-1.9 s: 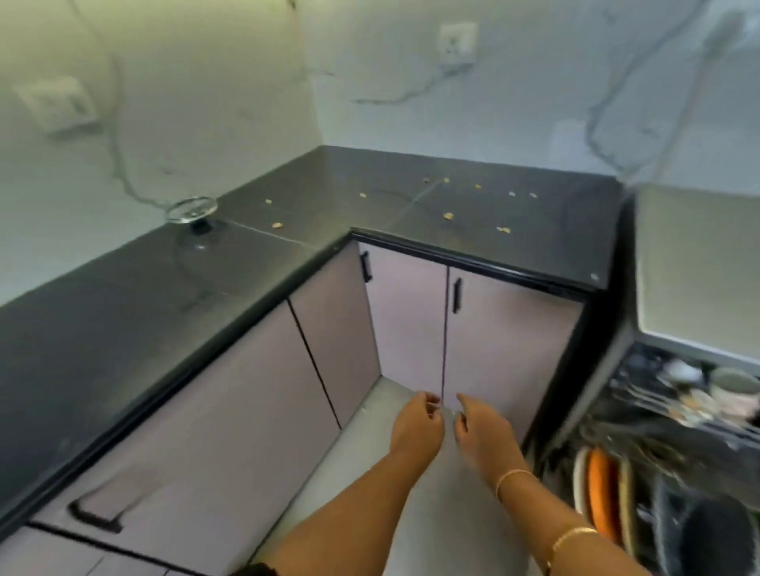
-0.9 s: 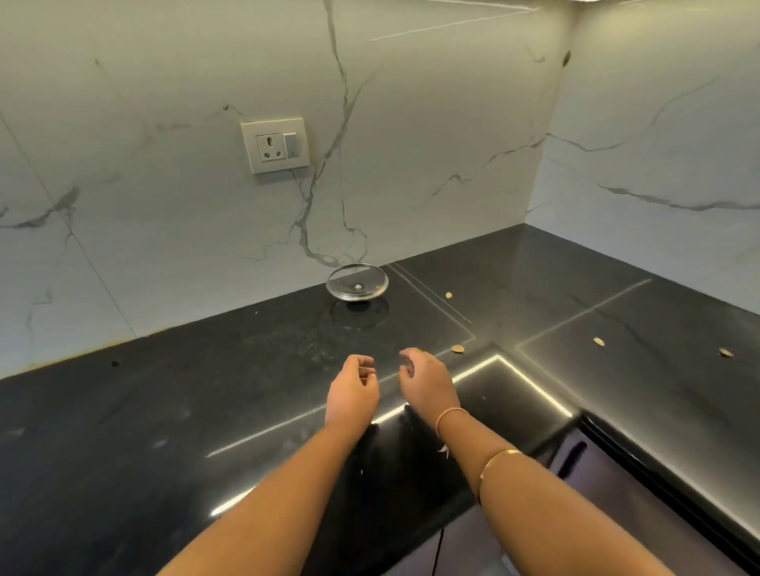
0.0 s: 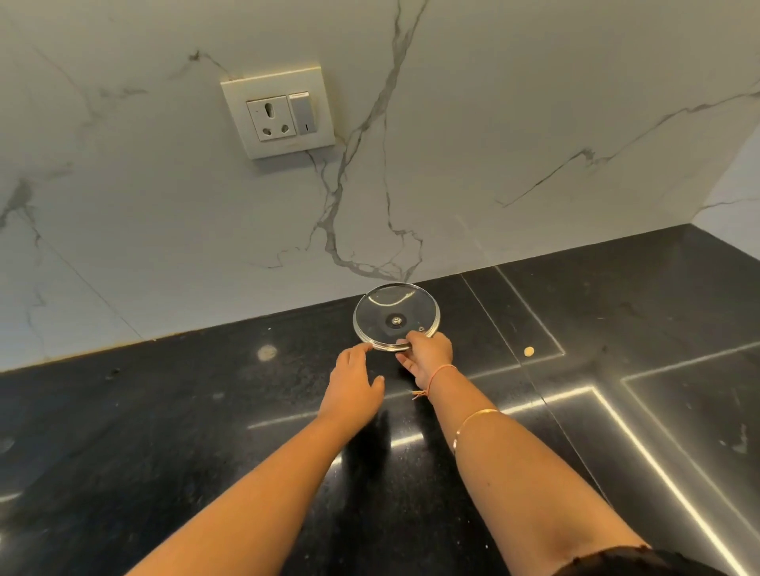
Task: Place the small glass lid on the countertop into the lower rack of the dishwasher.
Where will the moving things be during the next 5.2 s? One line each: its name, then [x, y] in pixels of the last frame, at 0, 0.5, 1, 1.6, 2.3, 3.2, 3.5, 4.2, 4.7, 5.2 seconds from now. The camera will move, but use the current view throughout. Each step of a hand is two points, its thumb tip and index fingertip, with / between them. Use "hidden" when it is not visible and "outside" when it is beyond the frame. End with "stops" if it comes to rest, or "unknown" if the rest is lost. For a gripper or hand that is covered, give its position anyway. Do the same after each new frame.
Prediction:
small glass lid: [395, 317] [415, 409] outside hidden hidden hidden hidden hidden hidden hidden
left hand: [382, 373]/[368, 338] [394, 436]/[418, 401] outside unknown
right hand: [406, 337]/[408, 330] [440, 427]/[440, 417] outside unknown

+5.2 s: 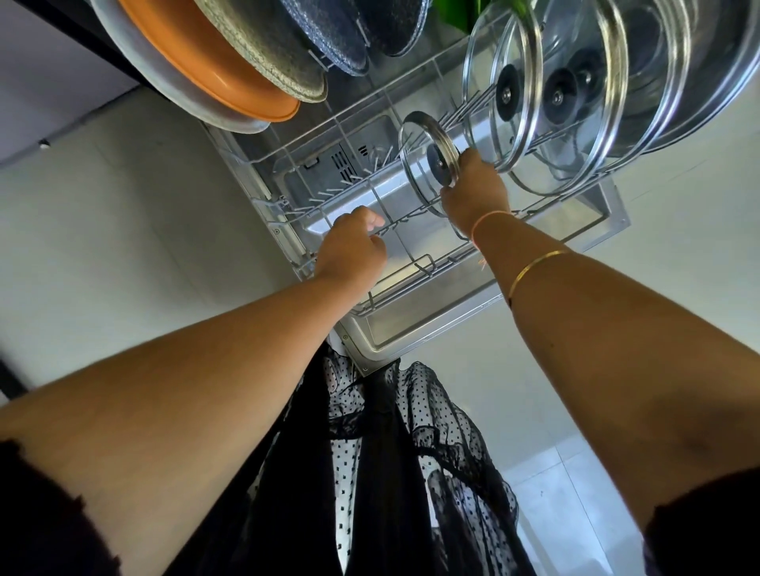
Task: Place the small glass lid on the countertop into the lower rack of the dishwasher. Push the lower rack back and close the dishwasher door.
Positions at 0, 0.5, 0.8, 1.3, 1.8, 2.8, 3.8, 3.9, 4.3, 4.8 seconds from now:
lower dishwasher wire rack: [398, 128] [398, 128] [398, 128] [437, 129] [433, 112] outside outside outside outside hidden
left hand: [369, 233]/[379, 215] [417, 272]/[412, 235] [442, 286]/[424, 230] [498, 296]/[472, 242] [506, 264]/[474, 213] outside outside [366, 78]/[339, 11] [428, 239]/[412, 196] [459, 318]/[443, 273]
right hand: [452, 186]/[460, 163] [483, 238]/[487, 167] [490, 264]/[466, 201] [516, 273]/[489, 214] [496, 258]/[485, 192] outside outside [374, 49]/outside [460, 243]/[435, 191] [483, 312]/[455, 266]

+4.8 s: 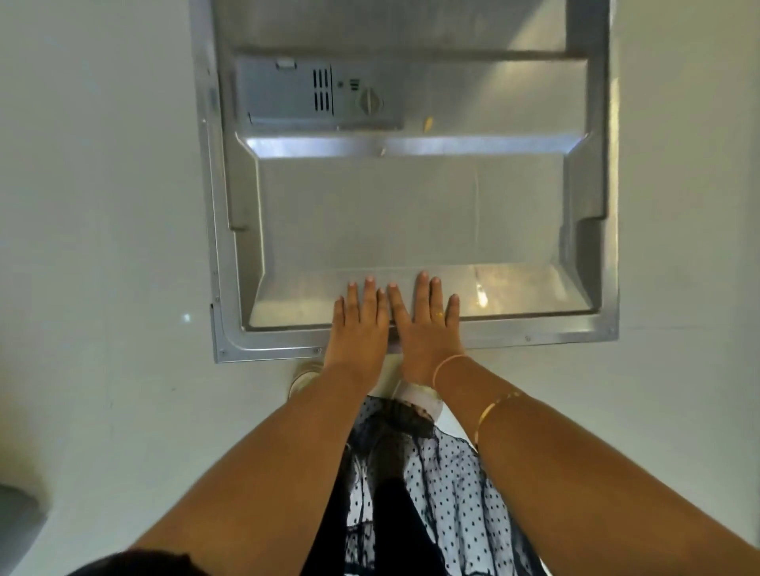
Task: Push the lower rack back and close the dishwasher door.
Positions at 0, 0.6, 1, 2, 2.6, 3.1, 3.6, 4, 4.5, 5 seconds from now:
steel dishwasher door: [413, 148] [412, 150] [431, 113] hidden hidden hidden hidden hidden hidden hidden
left hand: [372, 348]/[379, 280] [373, 346]/[387, 287] [376, 363]/[405, 275] unknown
right hand: [405, 355]/[397, 280] [405, 339]/[391, 275] [423, 376]/[400, 267] unknown

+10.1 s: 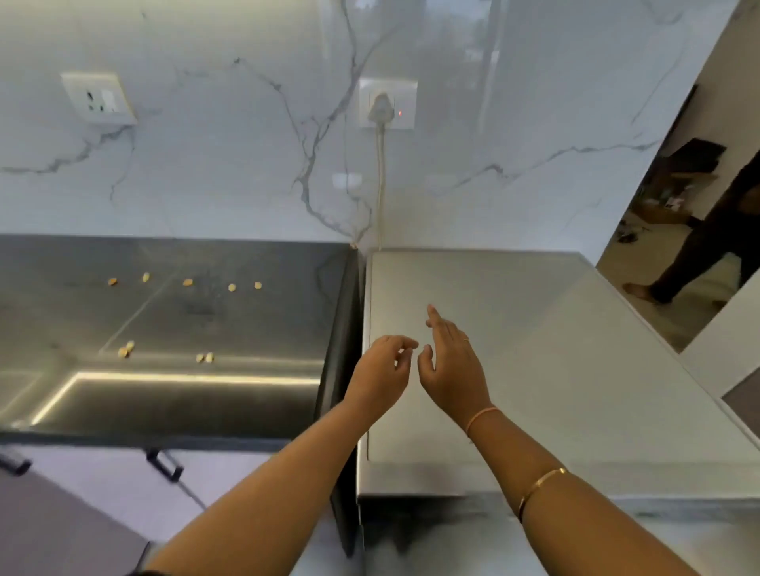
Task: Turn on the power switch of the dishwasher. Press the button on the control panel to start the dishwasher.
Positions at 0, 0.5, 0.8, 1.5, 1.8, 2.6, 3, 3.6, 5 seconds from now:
left hand: [409, 348]/[415, 337] [414, 466]/[419, 452] [415, 454]/[420, 451] [426, 458]/[411, 469] [424, 480]/[409, 480] [391, 489]/[405, 476] [388, 491]/[405, 477] [390, 498]/[406, 482] [384, 487]/[401, 476]
right hand: [421, 348]/[428, 308] [451, 494]/[433, 466] [433, 490]/[432, 468] [438, 478]/[445, 469] [444, 491]/[449, 481] [410, 552]/[407, 520] [409, 555]/[402, 517] [423, 568]/[413, 537] [433, 556]/[424, 532]

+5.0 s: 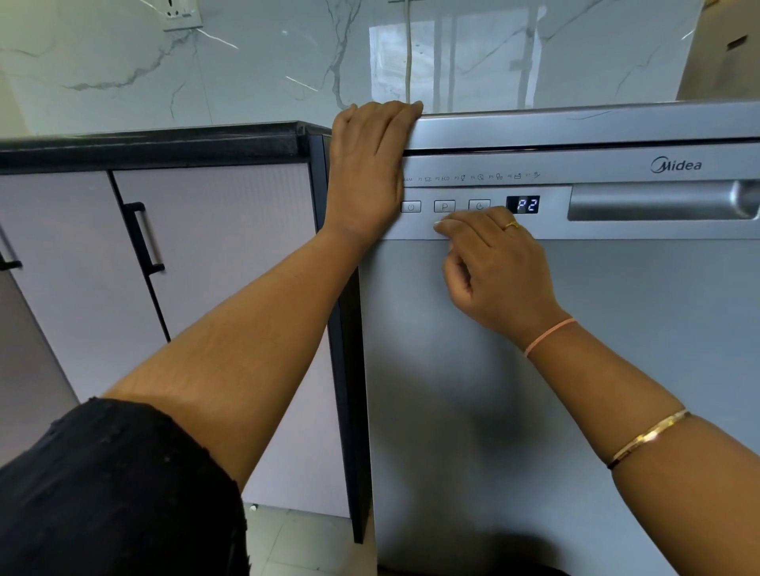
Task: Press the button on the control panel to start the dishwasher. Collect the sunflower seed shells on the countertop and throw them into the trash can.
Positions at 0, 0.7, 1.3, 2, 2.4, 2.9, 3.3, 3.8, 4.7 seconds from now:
pair of seed shells: [210, 133] [210, 133] [210, 133] [210, 133] [210, 133] [210, 133] [209, 133] [188, 109] hidden
left hand: [385, 152]/[405, 101] [409, 103]/[404, 124] [411, 102]/[426, 127] [427, 88]/[413, 109] [275, 65]/[266, 86] [55, 50]/[78, 67] [103, 104]/[119, 112] [165, 109]/[185, 120] [162, 115]/[185, 124]
right hand: [454, 244]/[441, 226] [456, 114]/[465, 107] [456, 121]/[464, 120] [457, 64]/[463, 99] [320, 52]/[328, 82] [186, 67]/[185, 78] [214, 123]/[217, 136] [186, 107]/[183, 103] [194, 105]/[187, 99]

